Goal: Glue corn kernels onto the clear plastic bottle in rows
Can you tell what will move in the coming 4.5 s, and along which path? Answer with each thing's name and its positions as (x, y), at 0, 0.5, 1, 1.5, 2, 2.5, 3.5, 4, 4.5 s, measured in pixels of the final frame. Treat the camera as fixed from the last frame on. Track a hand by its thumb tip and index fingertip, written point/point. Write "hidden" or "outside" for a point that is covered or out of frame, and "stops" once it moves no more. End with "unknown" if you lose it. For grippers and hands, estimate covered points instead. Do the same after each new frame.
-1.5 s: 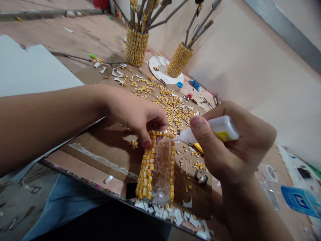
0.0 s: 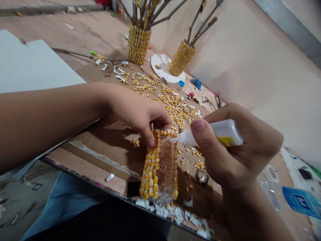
white glue bottle with yellow label: (212, 135) (209, 136) (206, 137) (207, 139) (208, 139) (210, 139) (208, 142) (206, 144) (203, 147)
left hand: (156, 150)/(165, 145) (158, 151)/(165, 145) (161, 153)/(167, 148) (160, 153)/(165, 147) (149, 151)/(155, 145) (147, 151)/(153, 146) (150, 155)/(153, 146) (152, 152)/(159, 147) (153, 156)/(154, 146)
right hand: (191, 122)/(204, 137) (189, 122)/(201, 137) (185, 124)/(198, 139) (185, 127)/(200, 141) (187, 126)/(201, 141) (188, 127)/(203, 141) (187, 126)/(200, 143) (188, 128)/(194, 144) (182, 132)/(191, 146)

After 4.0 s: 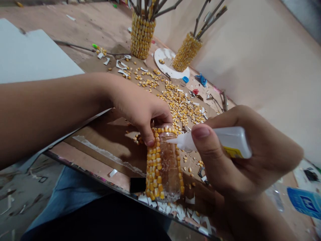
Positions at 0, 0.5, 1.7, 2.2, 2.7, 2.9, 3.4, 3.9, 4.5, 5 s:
white glue bottle with yellow label: (216, 141) (213, 144) (215, 143) (216, 144) (214, 150) (213, 152) (209, 148) (208, 145) (213, 151) (214, 154)
left hand: (155, 149)/(162, 144) (157, 152)/(158, 142) (147, 155)/(153, 147) (146, 151)/(151, 147) (153, 150)/(156, 142) (165, 139)/(165, 136) (166, 146)/(167, 142) (157, 152)/(162, 147) (165, 147)/(167, 143) (159, 151)/(161, 146)
right hand: (196, 123)/(202, 141) (189, 127)/(198, 143) (188, 129)/(203, 143) (191, 129)/(205, 145) unknown

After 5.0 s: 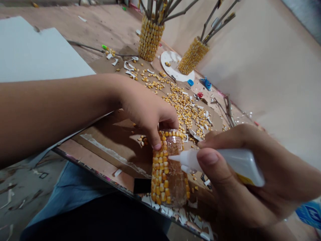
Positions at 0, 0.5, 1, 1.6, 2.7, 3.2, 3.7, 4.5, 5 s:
clear plastic bottle partly covered with corn kernels: (170, 168) (168, 168) (166, 169) (165, 170) (166, 170) (166, 171) (165, 170) (163, 168) (161, 160)
white glue bottle with yellow label: (222, 163) (223, 163) (224, 163) (224, 161) (215, 162) (222, 162) (254, 159) hidden (248, 137)
left hand: (164, 154)/(165, 149) (160, 154)/(166, 146) (151, 156)/(158, 151) (150, 156)/(158, 151) (151, 159)/(158, 153) (157, 150)/(163, 146) (156, 156)/(163, 149) (151, 155)/(163, 151) (139, 135)/(156, 128)
right hand: (197, 148)/(204, 158) (199, 147)/(206, 160) (191, 152)/(206, 159) (197, 145)/(208, 159) (191, 148)/(202, 156) (194, 144)/(206, 159) (232, 141)/(229, 159) (253, 128)/(257, 128) (230, 140)/(226, 135)

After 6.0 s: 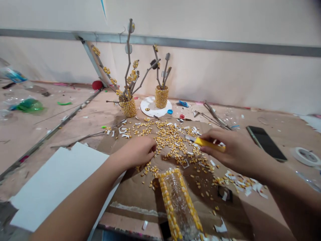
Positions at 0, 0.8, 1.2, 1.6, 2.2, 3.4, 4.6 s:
yellow utility knife: (205, 143) (195, 137) (193, 137) (192, 135) (193, 135) (188, 149) (188, 151)
left hand: (151, 153)/(152, 155) (161, 151)/(157, 153) (161, 149)/(159, 152) (153, 148)/(154, 150) (157, 146)/(158, 147) (174, 146)/(174, 151) (181, 147)/(173, 151)
right hand: (201, 147)/(200, 145) (191, 140)/(194, 141) (191, 140)/(193, 140) (190, 137)/(192, 138) (190, 137)/(193, 138) (179, 150)/(178, 153) (184, 156)/(192, 158)

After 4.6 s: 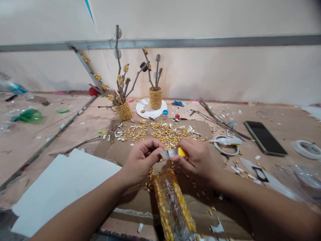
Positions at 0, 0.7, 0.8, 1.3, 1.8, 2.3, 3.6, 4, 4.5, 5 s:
clear plastic bottle partly covered with corn kernels: (173, 204) (173, 204) (173, 204) (173, 204) (173, 204) (173, 204) hidden (179, 204) (180, 202) (181, 202)
yellow utility knife: (178, 152) (178, 153) (179, 149) (178, 157) (190, 145) (187, 140) (168, 165) (176, 169) (178, 161) (177, 155)
left hand: (168, 149)/(163, 153) (167, 152)/(162, 154) (163, 146)/(160, 151) (167, 156)/(164, 159) (170, 157)/(166, 161) (171, 155)/(167, 158) unknown
right hand: (172, 157)/(183, 158) (170, 155)/(182, 158) (170, 151)/(184, 156) (169, 164)/(182, 162) (176, 148)/(178, 146) (175, 146)/(177, 146) (171, 175)/(174, 177) (181, 177)/(180, 181) (176, 172)/(179, 175) (172, 172)/(172, 160)

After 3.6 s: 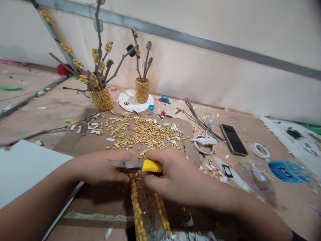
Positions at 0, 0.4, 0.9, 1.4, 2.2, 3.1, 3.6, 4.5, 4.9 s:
yellow utility knife: (146, 166) (155, 170) (158, 161) (157, 155) (149, 123) (145, 123) (155, 137) (180, 129) (179, 130)
right hand: (148, 177)/(151, 179) (159, 178)/(158, 184) (155, 173)/(157, 176) (150, 174)/(151, 160) (143, 134)/(150, 120) (139, 135)/(148, 122) (151, 147)/(155, 138) (173, 134)/(176, 128) (172, 134)/(174, 128)

